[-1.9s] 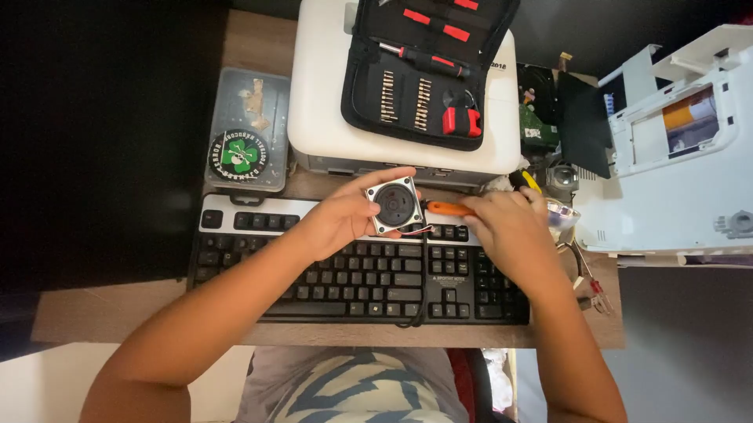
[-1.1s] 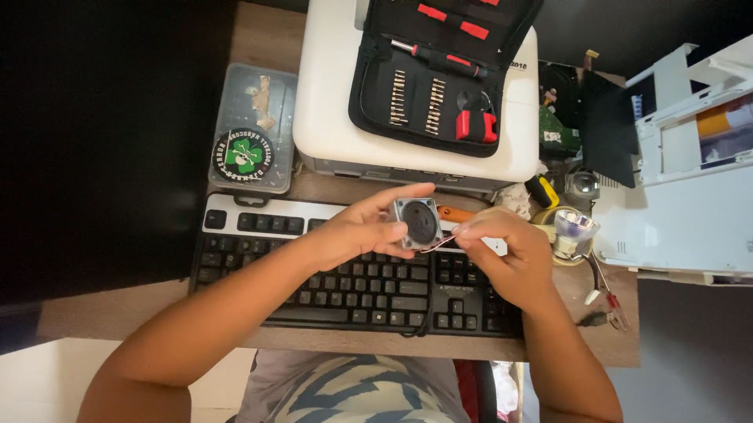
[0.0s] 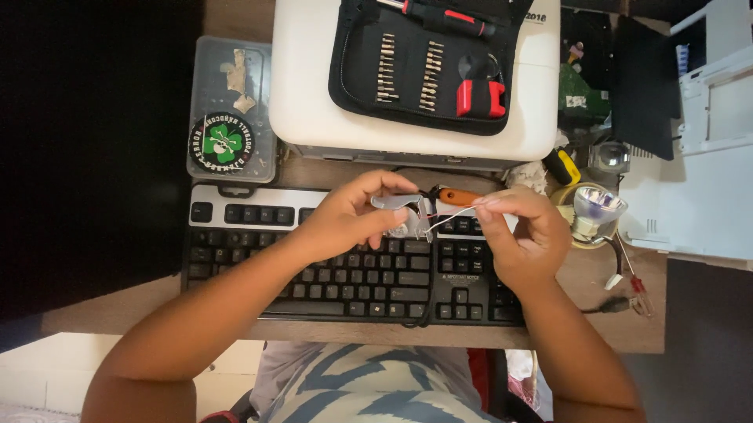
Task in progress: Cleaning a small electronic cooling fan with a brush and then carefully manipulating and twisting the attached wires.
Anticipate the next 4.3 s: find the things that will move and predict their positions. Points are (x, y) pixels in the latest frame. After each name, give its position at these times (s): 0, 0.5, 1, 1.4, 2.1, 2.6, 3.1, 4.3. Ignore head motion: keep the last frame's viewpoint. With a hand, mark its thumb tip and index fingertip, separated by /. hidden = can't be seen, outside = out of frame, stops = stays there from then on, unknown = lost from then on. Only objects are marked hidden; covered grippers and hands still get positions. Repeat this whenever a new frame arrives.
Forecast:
small square metal fan with red and white wires: (402, 217) (401, 237) (403, 235) (402, 223) (412, 238) (413, 235) (418, 242) (416, 244)
left hand: (401, 213)/(409, 190) (401, 227)/(421, 204) (405, 237)/(424, 200) (409, 241)/(416, 201) (409, 265)/(416, 203) (412, 263)/(417, 210) (408, 274)/(419, 207) (404, 278)/(419, 211)
right hand: (479, 206)/(490, 208) (474, 204)/(483, 204) (462, 218)/(474, 161) (433, 217)/(434, 211) (441, 229)/(444, 220) (438, 223)/(438, 212) (450, 230)/(455, 229) (448, 224)/(460, 227)

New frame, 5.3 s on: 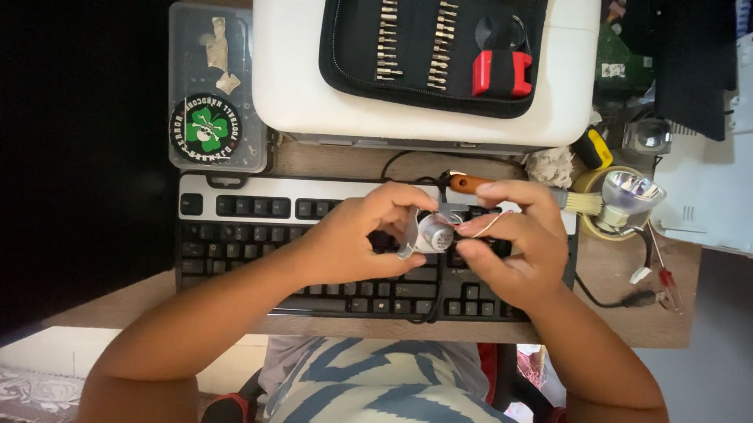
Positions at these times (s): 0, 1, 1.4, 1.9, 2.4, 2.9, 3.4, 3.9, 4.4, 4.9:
left hand: (422, 262)/(431, 205) (419, 251)/(423, 191) (422, 255)/(424, 199) (419, 268)/(428, 200) (419, 274)/(434, 205) (414, 275)/(436, 212) (415, 264)/(425, 200) (414, 265)/(423, 202) (416, 265)/(425, 202) (420, 261)/(432, 203)
right hand: (462, 239)/(466, 227) (454, 233)/(457, 225) (469, 223)/(464, 218) (474, 217)/(481, 211) (464, 228)/(472, 219) (475, 215)/(481, 211) (462, 222)/(483, 227) (454, 212)/(456, 200) (445, 207)/(444, 204) (436, 212)/(438, 210)

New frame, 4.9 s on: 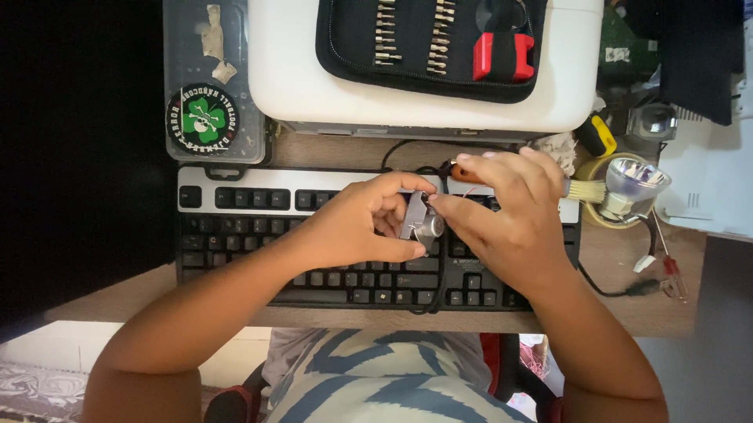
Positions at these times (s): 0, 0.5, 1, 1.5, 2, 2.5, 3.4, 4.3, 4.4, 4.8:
left hand: (421, 251)/(433, 192) (419, 249)/(435, 191) (420, 244)/(434, 188) (424, 252)/(430, 192) (425, 240)/(422, 197) (428, 249)/(430, 194) (426, 227)/(441, 207) (424, 219)/(426, 212) (424, 219)/(428, 210) (417, 211)/(424, 210)
right hand: (437, 201)/(440, 199) (442, 203)/(440, 198) (466, 201)/(510, 127) (459, 210)/(458, 203) (452, 213)/(448, 211) (450, 219)/(446, 212) (470, 215)/(458, 221) (441, 211)/(443, 203) (445, 205)/(444, 199) (450, 201)/(450, 195)

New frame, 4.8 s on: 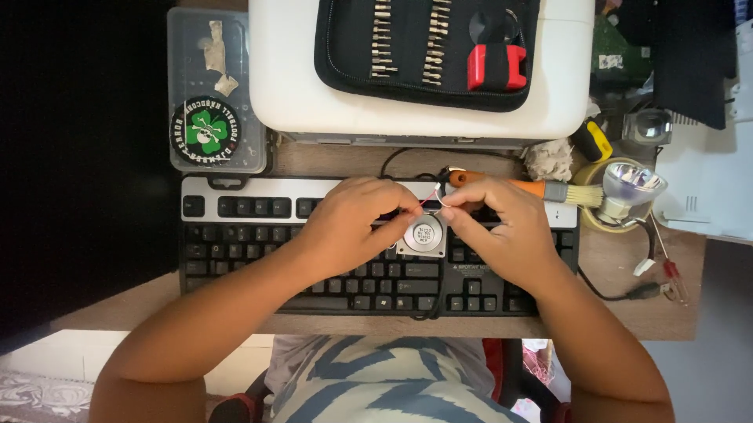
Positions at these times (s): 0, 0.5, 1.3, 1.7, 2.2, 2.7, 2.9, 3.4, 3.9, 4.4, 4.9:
left hand: (414, 216)/(420, 215) (407, 212)/(414, 213) (419, 220)/(432, 216) (421, 221)/(430, 218) (426, 229)/(425, 225) (424, 230)/(423, 228) (423, 234)/(426, 229) (426, 224)/(427, 223) (421, 216)/(424, 214) (424, 223)/(427, 220) (422, 222)/(427, 215)
right hand: (446, 206)/(446, 200) (456, 206)/(456, 202) (436, 223)/(437, 218) (434, 221)/(431, 222) (434, 224)/(428, 226) (426, 236)/(415, 233) (422, 241)/(416, 233) (432, 227)/(431, 218) (436, 223)/(435, 215) stops

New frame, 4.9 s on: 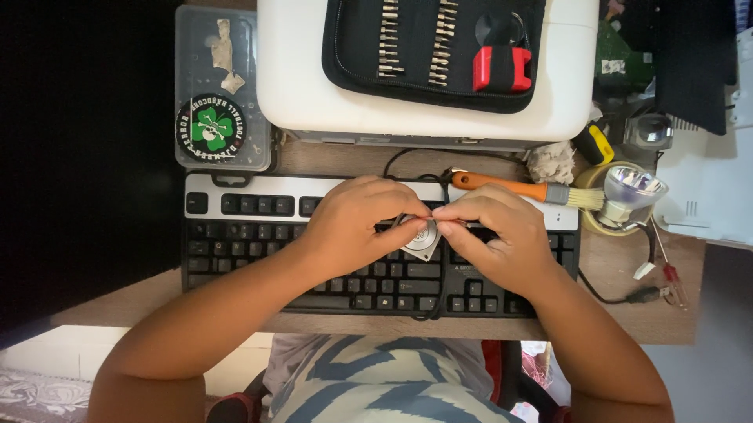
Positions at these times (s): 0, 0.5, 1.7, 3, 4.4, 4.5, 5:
right hand: (440, 218)/(437, 212) (440, 218)/(437, 212) (438, 217)/(437, 209) (469, 196)/(463, 191) (427, 228)/(437, 207) (426, 225)/(434, 199) (437, 224)/(433, 204)

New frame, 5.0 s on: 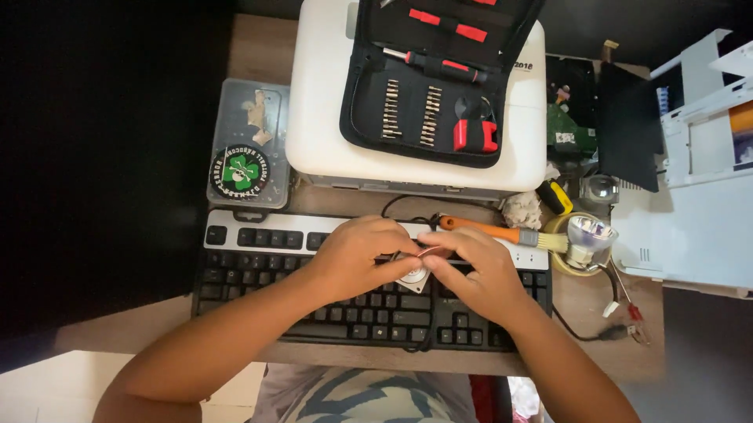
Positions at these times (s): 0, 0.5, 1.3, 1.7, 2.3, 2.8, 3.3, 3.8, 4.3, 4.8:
small square metal fan with red and white wires: (412, 271) (409, 271) (413, 270) (412, 270) (413, 267) (412, 265) (412, 257) (417, 242) (417, 239) (411, 225)
left hand: (419, 260)/(420, 254) (413, 256)/(419, 255) (417, 260)/(422, 253) (416, 257)/(423, 251) (414, 256)/(420, 254) (416, 262)/(419, 256) (415, 284)/(426, 218) (405, 258)/(418, 217) (417, 265)/(421, 209) (408, 245)/(408, 195)
right hand: (426, 256)/(422, 238) (425, 256)/(428, 254) (423, 256)/(421, 249) (421, 256)/(416, 250) (425, 261)/(418, 252) (426, 258)/(420, 250) (439, 241)/(434, 237) (438, 231)/(429, 219) (438, 232)/(436, 218) (443, 237)/(439, 230)

